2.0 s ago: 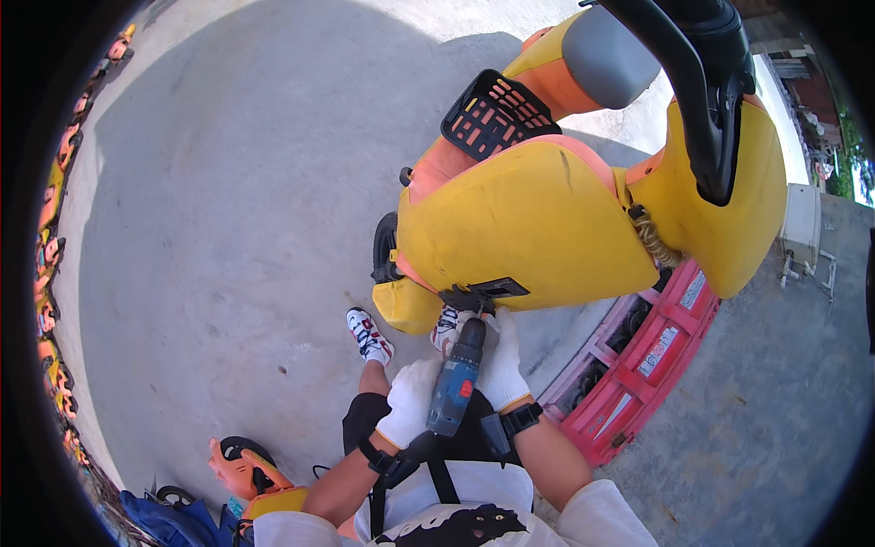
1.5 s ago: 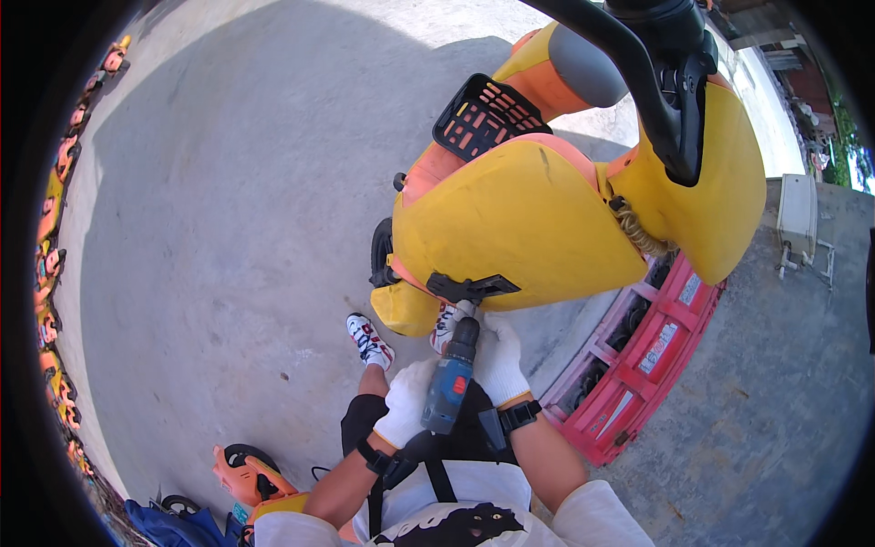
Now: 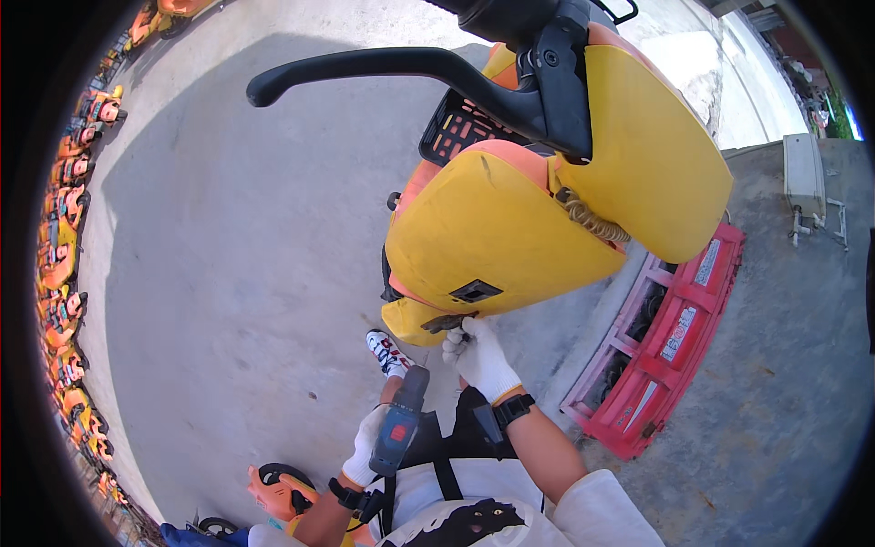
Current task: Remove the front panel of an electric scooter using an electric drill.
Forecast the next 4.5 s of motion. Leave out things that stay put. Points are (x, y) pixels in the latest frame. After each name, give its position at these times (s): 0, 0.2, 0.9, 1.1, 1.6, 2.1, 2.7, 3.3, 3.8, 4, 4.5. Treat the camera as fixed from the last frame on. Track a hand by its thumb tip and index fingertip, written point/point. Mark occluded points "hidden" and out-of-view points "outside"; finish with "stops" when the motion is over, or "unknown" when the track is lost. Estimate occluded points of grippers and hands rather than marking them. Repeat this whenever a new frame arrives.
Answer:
blue cordless drill: (401, 424) (343, 432) (289, 457) (293, 474) outside outside outside outside (430, 531) outside (424, 536)
black pronged bracket plate: (444, 323) (427, 362) (337, 468) (340, 490) outside outside outside outside outside outside (392, 546)
left hand: (383, 409)/(396, 409) (371, 437)/(369, 419) (315, 467)/(315, 447) (317, 496)/(325, 485) outside outside outside outside (392, 531)/(422, 530) outside outside/(414, 537)
right hand: (464, 321)/(458, 328) (444, 359)/(437, 365) (356, 449)/(345, 459) (359, 492)/(381, 486) outside outside outside outside outside outside outside

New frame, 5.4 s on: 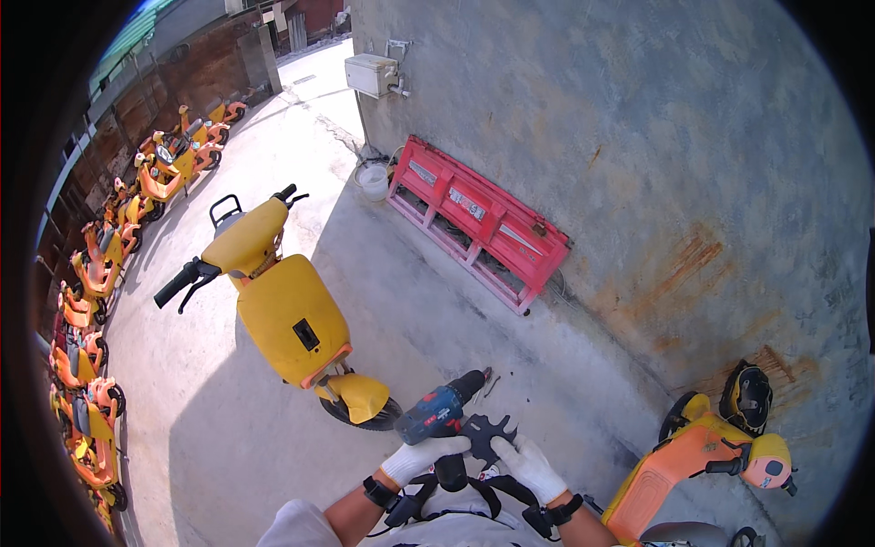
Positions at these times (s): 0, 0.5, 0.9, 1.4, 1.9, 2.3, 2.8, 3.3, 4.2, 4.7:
blue cordless drill: (437, 410) (433, 414) (452, 421) (443, 398) (440, 383) (441, 395) (483, 438) (468, 429) (433, 428) (495, 428)
black pronged bracket plate: (485, 436) (488, 444) (492, 444) (494, 432) (496, 420) (497, 417) hidden hidden (466, 414) (528, 446)
left hand: (468, 443)/(465, 430) (466, 446)/(460, 432) (476, 456)/(475, 426) (472, 436)/(472, 413) (474, 422)/(471, 402) (478, 426)/(469, 405) (476, 447)/(473, 421) (463, 436)/(464, 415) (435, 419)/(437, 415) (503, 461)/(506, 442)
right hand: (495, 443)/(496, 450) (503, 450)/(502, 474) (503, 449)/(518, 467) (511, 444)/(512, 467) (521, 421)/(512, 447) (519, 425)/(512, 430) (500, 430)/(504, 429) (498, 417)/(498, 418) (478, 417)/(471, 422) (559, 450)/(540, 453)

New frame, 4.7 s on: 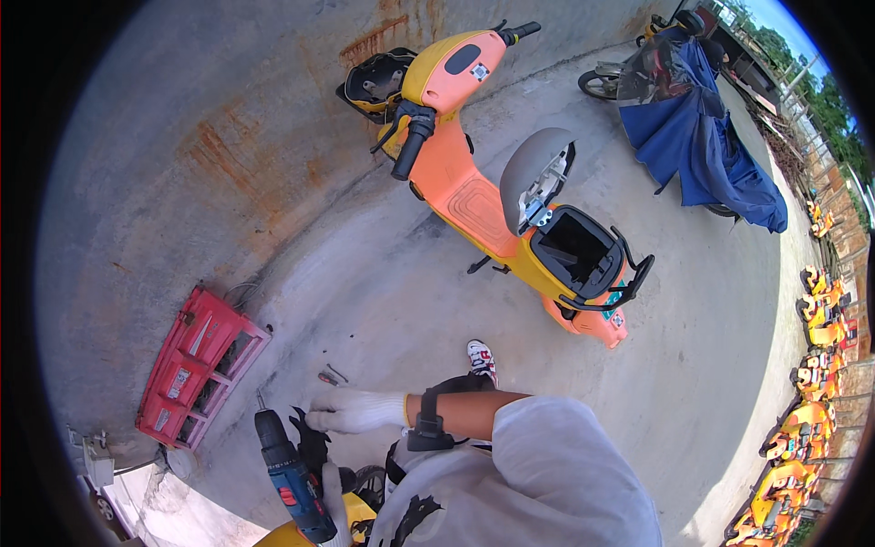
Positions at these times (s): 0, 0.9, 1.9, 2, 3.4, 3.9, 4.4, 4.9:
blue cordless drill: (293, 479) (337, 336) (382, 342) (386, 342) (432, 345) (402, 366) (419, 292) (428, 292)
black pronged bracket plate: (312, 444) (409, 330) (435, 345) (436, 343) (469, 327) (450, 341) (459, 307) (461, 305)
left hand: (329, 469)/(313, 459) (384, 352)/(371, 334) (429, 349)/(413, 338) (432, 348)/(417, 337) (485, 344)/(458, 330) (454, 357)/(432, 344) (467, 305)/(443, 288) (465, 299)/(444, 279)
right hand: (311, 420)/(324, 427) (452, 307)/(440, 318) (488, 315)/(482, 324) (486, 315)/(480, 323) (476, 319)/(469, 332) (466, 323)/(472, 331) (475, 309)/(477, 313) (472, 304)/(477, 309)

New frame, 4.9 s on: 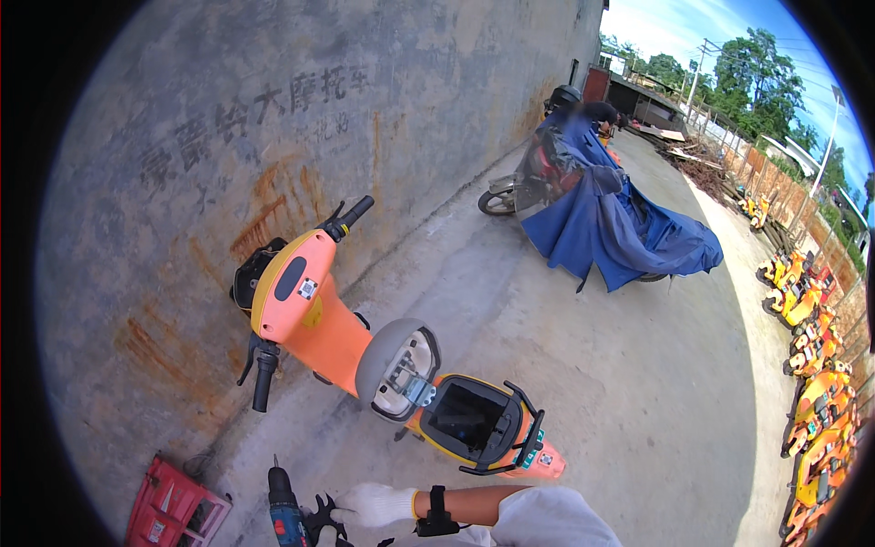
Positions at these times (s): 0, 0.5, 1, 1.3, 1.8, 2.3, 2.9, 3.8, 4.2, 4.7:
blue cordless drill: (286, 516) (266, 543) (262, 544) (262, 544) (271, 543) (263, 542) outside outside outside outside
black pronged bracket plate: (323, 518) outside outside outside outside (302, 546) outside (370, 501) (435, 486) (317, 517)
left hand: (313, 521)/(300, 502) outside/(289, 534) outside/(291, 540) outside/(297, 545) outside/(304, 545) outside/(298, 540) outside/(280, 541) outside outside outside
right hand: (335, 515)/(349, 514) outside/(344, 544) (314, 546)/outside outside/(337, 542) outside/(349, 540) (340, 543)/(340, 532) (335, 525)/(340, 534) (386, 514)/(397, 522) (448, 493)/(457, 498) (352, 517)/(363, 518)

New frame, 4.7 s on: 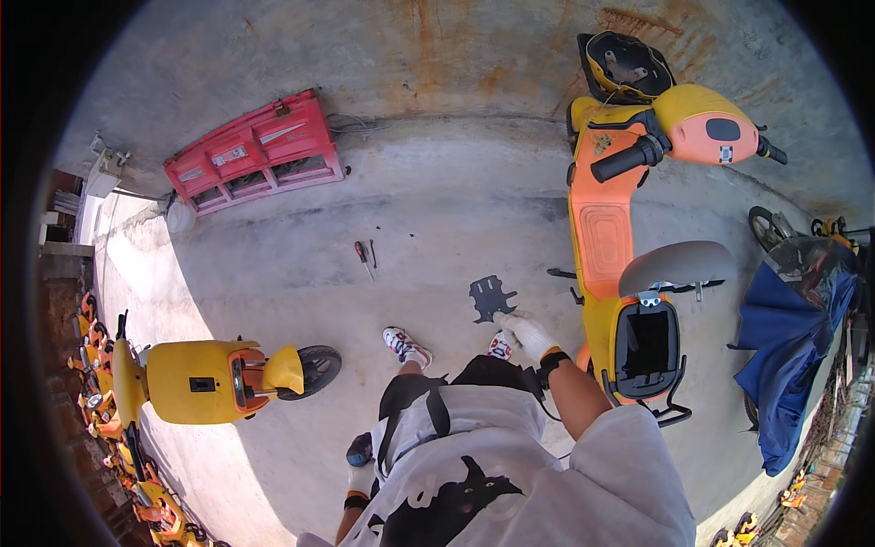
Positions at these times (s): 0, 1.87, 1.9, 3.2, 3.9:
blue cordless drill: (360, 450) (371, 447) (374, 447) (281, 334) hidden
black pronged bracket plate: (491, 298) (412, 209) (412, 209) hidden hidden
left hand: (373, 445)/(372, 435) (390, 446)/(378, 435) (392, 448)/(381, 437) (282, 325)/(292, 332) (231, 262)/(241, 266)
right hand: (499, 316)/(508, 328) (433, 254)/(432, 252) (430, 251)/(429, 250) (221, 195)/(228, 200) (185, 300)/(191, 293)

